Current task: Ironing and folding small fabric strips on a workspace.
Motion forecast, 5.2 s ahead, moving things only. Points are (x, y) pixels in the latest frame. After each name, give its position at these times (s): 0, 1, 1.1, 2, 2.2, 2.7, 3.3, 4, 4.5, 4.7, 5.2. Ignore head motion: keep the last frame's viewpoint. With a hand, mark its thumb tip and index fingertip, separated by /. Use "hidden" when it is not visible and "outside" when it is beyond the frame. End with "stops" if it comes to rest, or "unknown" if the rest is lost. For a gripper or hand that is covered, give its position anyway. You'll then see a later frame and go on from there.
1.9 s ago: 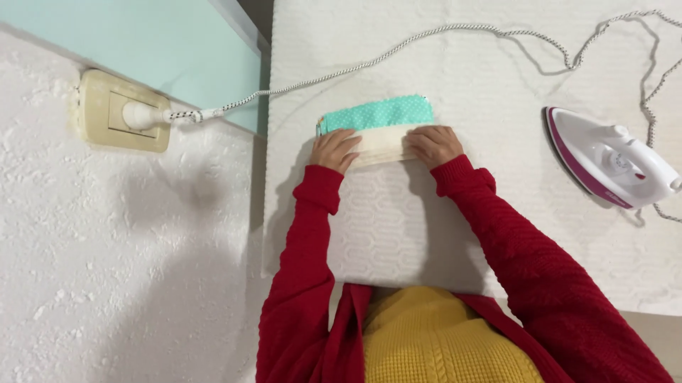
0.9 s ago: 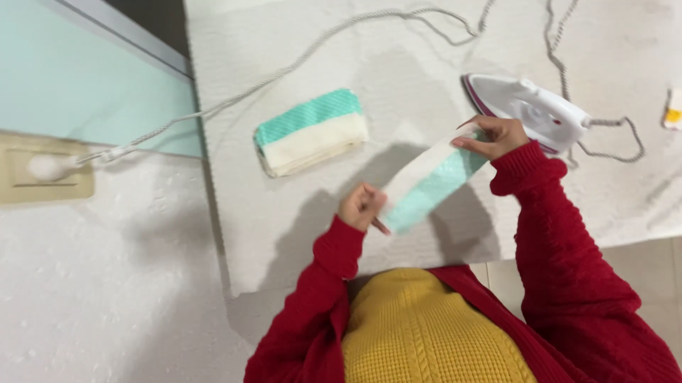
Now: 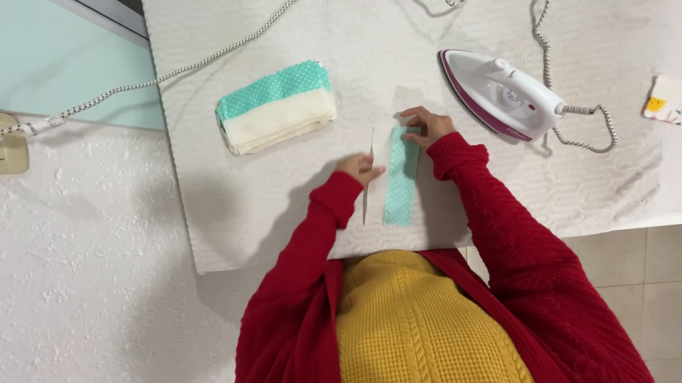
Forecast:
teal dotted and cream fabric strip: (392, 177) (407, 132) (393, 116) (393, 116) (393, 116) (393, 116) (393, 116) (393, 116) (433, 118) (434, 119) (439, 106)
white and magenta corded iron: (503, 96) (503, 96) (503, 96) (441, 148) (441, 160) (416, 146) (411, 156) (434, 142) (475, 177) (486, 186) (432, 175)
left hand: (383, 170)/(371, 160) (424, 195)/(428, 191) (406, 181)/(410, 180) (367, 148)/(361, 125) (357, 143)/(354, 120) (354, 146)/(353, 121) (377, 167)/(359, 138) (378, 164)/(361, 136) (395, 132)/(383, 120) (393, 135)/(383, 127) (392, 129)/(384, 128)
right hand: (406, 137)/(405, 114) (471, 170)/(456, 164) (510, 140)/(494, 137) (437, 146)/(458, 144) (436, 155)/(457, 152) (412, 149)/(435, 147) (409, 155)/(430, 153) (432, 139)/(450, 141) (475, 173)/(496, 177) (484, 188)/(504, 189) (426, 179)/(450, 181)

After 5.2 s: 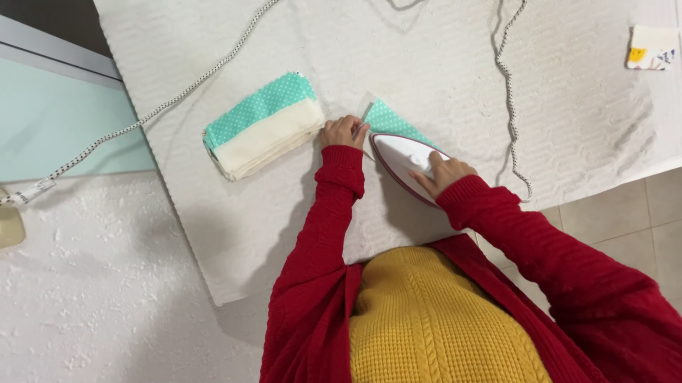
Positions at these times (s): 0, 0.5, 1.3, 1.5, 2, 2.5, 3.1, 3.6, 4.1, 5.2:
teal dotted and cream fabric strip: (392, 126) (409, 123) (432, 118) (431, 118) (412, 140) (353, 153) (353, 153) (353, 153) (353, 153) (447, 182)
white and magenta corded iron: (416, 166) (409, 165) (412, 159) (410, 160) (448, 179) (417, 178) (383, 138) (372, 146) (413, 149) (511, 122)
left hand: (366, 128)/(358, 128) (365, 126)/(356, 129) (361, 123)/(355, 127) (361, 123)/(354, 128) (355, 127)/(349, 130) (349, 176)/(332, 153) (356, 179)/(327, 157) (352, 177)/(321, 157) (353, 172)/(327, 150) (339, 127)/(329, 124)
right hand: (409, 173)/(434, 169) (408, 172)/(431, 159) (404, 165)/(429, 159) (404, 168)/(428, 160) (448, 183)/(468, 172) (416, 182)/(438, 175) (378, 132)/(398, 131) (366, 151)/(391, 141) (408, 144)/(429, 142) (416, 124)/(427, 115)

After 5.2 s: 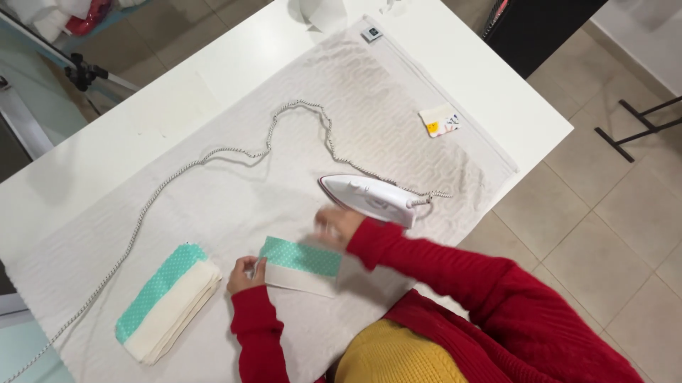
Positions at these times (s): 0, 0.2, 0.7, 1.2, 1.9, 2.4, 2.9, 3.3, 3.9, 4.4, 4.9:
teal dotted and cream fabric strip: (302, 266) (282, 260) (294, 257) (279, 304) (289, 301) (288, 296) (294, 295) (298, 295) (304, 292) stops
white and magenta corded iron: (371, 200) (371, 200) (371, 200) (371, 200) (371, 200) (371, 200) (371, 200) (371, 200) (364, 231) (354, 236) (338, 237)
left hand: (265, 259)/(256, 260) (255, 263)/(244, 261) (310, 301)/(318, 292) (350, 339)/(347, 321) (303, 268)/(293, 263) (294, 265)/(293, 258) (292, 271)/(301, 259) (293, 270)/(306, 256) (296, 268)/(310, 252) (290, 270)/(305, 252) (283, 274)/(285, 269)
right hand: (310, 234)/(322, 223) (277, 251)/(278, 285) (300, 267)/(302, 262) (318, 262)/(311, 247) (315, 254)/(309, 252) (316, 251)/(312, 249) (317, 251)/(313, 250) (345, 205)/(339, 204) (365, 243)/(381, 222) (357, 248)/(371, 228) (344, 252)/(358, 230)

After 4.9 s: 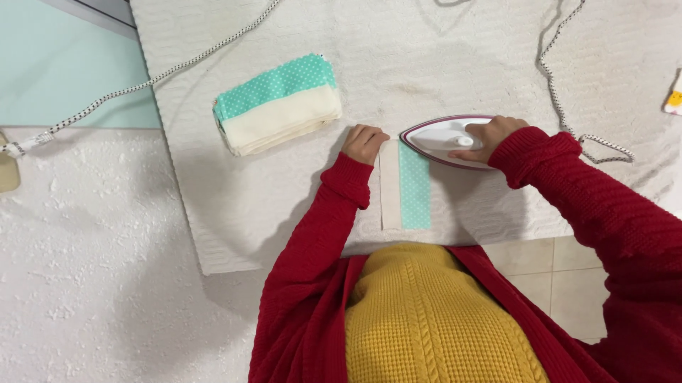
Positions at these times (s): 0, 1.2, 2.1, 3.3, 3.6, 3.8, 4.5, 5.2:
white and magenta corded iron: (460, 141) (442, 133) (402, 122) (408, 123) (406, 119) (408, 121) (430, 124) (465, 128)
left hand: (378, 140)/(385, 137) (371, 146)/(377, 141) (323, 147)/(328, 136) (330, 142)/(340, 129) (327, 138)/(337, 125) (325, 141)/(331, 124) (328, 136)/(332, 124) (373, 147)/(379, 127)
right hand: (452, 159)/(477, 144) (435, 152)/(456, 129) (385, 143)/(405, 123) (434, 118)/(406, 102) (427, 129)/(407, 101) (403, 137)/(417, 108) (422, 134)/(446, 120) (457, 125)/(478, 121)

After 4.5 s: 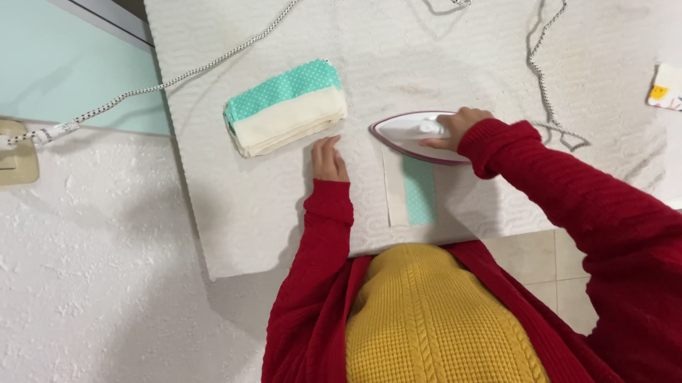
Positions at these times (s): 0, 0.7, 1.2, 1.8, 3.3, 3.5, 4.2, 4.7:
teal dotted and cream fabric strip: (409, 186) (409, 186) (409, 186) (409, 186) (407, 181) (410, 184) (375, 160) (385, 170)
white and magenta corded iron: (428, 136) (461, 140) (412, 146) (412, 142) (502, 141) stops
left hand: (330, 151)/(334, 139) (374, 160)/(380, 141) (364, 156)/(361, 143) (367, 155)/(362, 140) (399, 142)/(395, 139) (399, 145)/(395, 141) (336, 189)/(321, 174) (352, 184)/(340, 158)
right hand: (421, 146)/(444, 132) (455, 136)/(475, 132) (404, 140)/(427, 135) (405, 134)/(430, 132) (453, 155)/(469, 133) (415, 175)/(426, 148) (392, 134)/(399, 109) (415, 159)/(431, 125)

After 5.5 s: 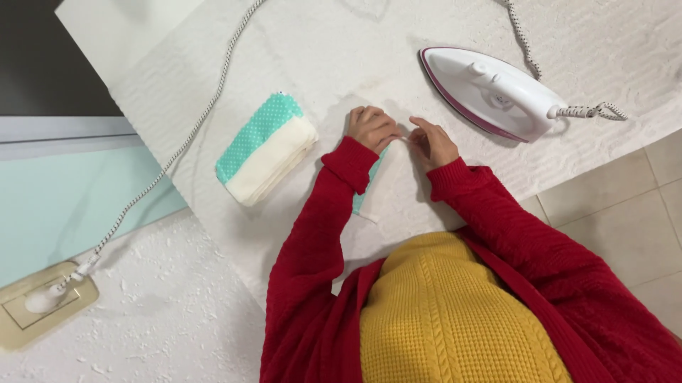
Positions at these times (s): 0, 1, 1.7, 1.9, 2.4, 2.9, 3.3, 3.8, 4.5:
teal dotted and cream fabric strip: (384, 178) (379, 178) (376, 174) (375, 173) (376, 172) (368, 170) (376, 146) (381, 147) (382, 154)
white and magenta corded iron: (492, 94) (482, 90) (458, 161) (451, 157) (444, 148) (424, 140) (410, 115) (402, 110) (410, 119)
left hand: (395, 137)/(396, 135) (382, 138)/(396, 138) (377, 136)/(395, 138) (377, 129)/(385, 124) (368, 126)/(373, 122) (356, 126)/(360, 123) (395, 155)/(365, 128) (390, 143)/(361, 121) (392, 150)/(364, 127)
right hand: (413, 146)/(414, 119) (472, 91)/(490, 61) (450, 169)/(477, 163) (444, 167)/(472, 162) (434, 157)/(462, 152) (415, 146)/(444, 141) (403, 122)/(428, 111) (391, 116)/(418, 108) (396, 120)/(426, 112)

